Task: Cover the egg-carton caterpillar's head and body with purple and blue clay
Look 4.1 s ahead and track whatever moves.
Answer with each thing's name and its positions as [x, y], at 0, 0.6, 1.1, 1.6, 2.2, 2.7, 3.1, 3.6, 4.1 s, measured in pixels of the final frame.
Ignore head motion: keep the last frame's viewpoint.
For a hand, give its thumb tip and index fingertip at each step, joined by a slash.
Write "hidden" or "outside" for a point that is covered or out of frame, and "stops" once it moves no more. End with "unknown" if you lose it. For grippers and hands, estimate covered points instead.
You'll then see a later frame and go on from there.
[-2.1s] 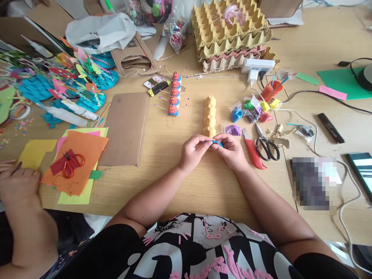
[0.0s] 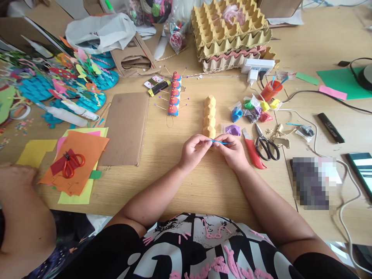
right hand: [214, 143]/[215, 142] [217, 139]/[219, 152] [212, 147]/[214, 141] [213, 142]/[217, 146] [215, 144]/[216, 140] [217, 141]/[218, 140] [219, 139]/[219, 144] [220, 137]/[219, 148] [218, 138]/[219, 143]

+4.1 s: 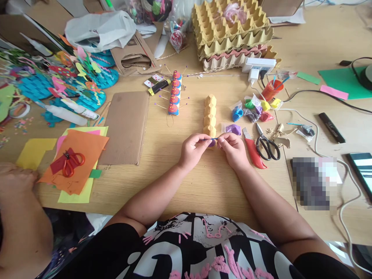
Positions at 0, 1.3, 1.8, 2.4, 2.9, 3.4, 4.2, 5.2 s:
thin blue clay strip: [214, 139] [210, 137] [212, 135] [212, 137] [212, 140] [211, 146] stops
left hand: [212, 139]/[211, 138] [207, 136]/[205, 134] [202, 133]/[205, 132] [204, 134]/[202, 132] [208, 136]/[203, 133] [206, 143]/[206, 141] [203, 148]/[204, 141] [204, 146]/[202, 141]
right hand: [218, 137]/[219, 142] [218, 137]/[219, 136] [220, 136]/[218, 134] [219, 137]/[221, 134] [218, 137]/[219, 136] [215, 141]/[215, 141] [211, 144]/[218, 143] [211, 142]/[218, 144]

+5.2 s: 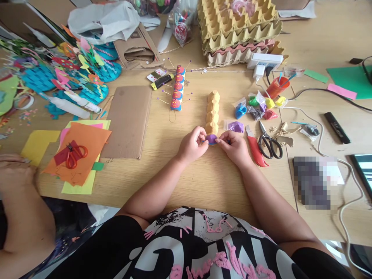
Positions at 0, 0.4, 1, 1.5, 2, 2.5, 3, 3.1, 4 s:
left hand: [206, 142]/[204, 137] [207, 142]/[203, 135] [203, 141]/[201, 134] [203, 140]/[202, 134] [203, 140]/[202, 134] [204, 140]/[202, 135] [198, 139]/[199, 133] [199, 139]/[200, 134] [202, 137]/[201, 133]
right hand: [213, 138]/[220, 141] [217, 141]/[219, 141] [218, 140]/[219, 139] [218, 140]/[218, 139] [220, 138]/[218, 137] [218, 137]/[218, 136] [220, 137]/[222, 137] stops

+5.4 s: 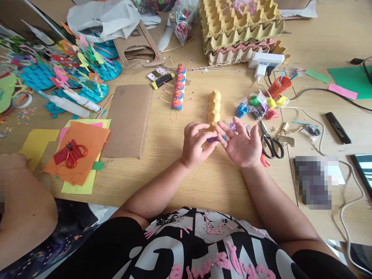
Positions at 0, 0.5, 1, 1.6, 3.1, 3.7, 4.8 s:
left hand: [216, 141]/[215, 135] [215, 141]/[214, 141] [217, 143]/[216, 140] [217, 143]/[216, 141] [215, 138]/[216, 137] [214, 137]/[216, 135] [210, 134]/[210, 135]
right hand: [256, 122]/[232, 119] [244, 134]/[223, 123] [220, 143]/[220, 145] [220, 142]/[221, 145] [232, 128]/[227, 137] [227, 134]/[227, 134] [233, 130]/[228, 137]

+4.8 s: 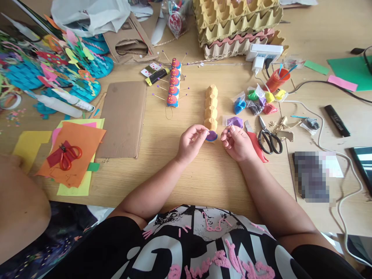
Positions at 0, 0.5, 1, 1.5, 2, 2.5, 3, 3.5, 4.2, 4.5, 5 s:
thin blue clay strip: [212, 140] [212, 140] [212, 140] [212, 140] [212, 140] [209, 139] [211, 136] [214, 132] stops
left hand: [207, 130]/[207, 132] [208, 129]/[209, 131] [209, 131]/[207, 129] [207, 129]/[205, 130] [204, 125]/[202, 127] [203, 129]/[201, 131] [205, 124]/[200, 127] [208, 127]/[201, 130] stops
right hand: [230, 126]/[226, 133] [229, 126]/[227, 132] [226, 129]/[227, 126] [225, 129]/[227, 133] [225, 126]/[227, 132] [215, 131]/[220, 135] [222, 127]/[224, 130] [225, 123]/[227, 128] stops

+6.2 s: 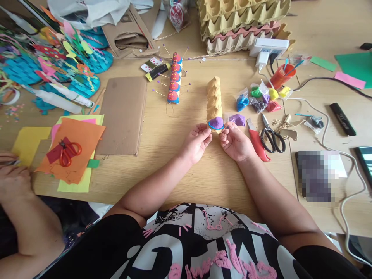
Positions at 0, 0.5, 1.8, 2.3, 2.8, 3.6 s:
left hand: [210, 129]/[206, 128] [203, 122]/[209, 123] [205, 124]/[209, 123] stops
right hand: [227, 123]/[228, 126] [227, 122]/[229, 126] [219, 129]/[224, 131] [217, 132]/[223, 127] [218, 131]/[220, 133] [218, 131]/[220, 133]

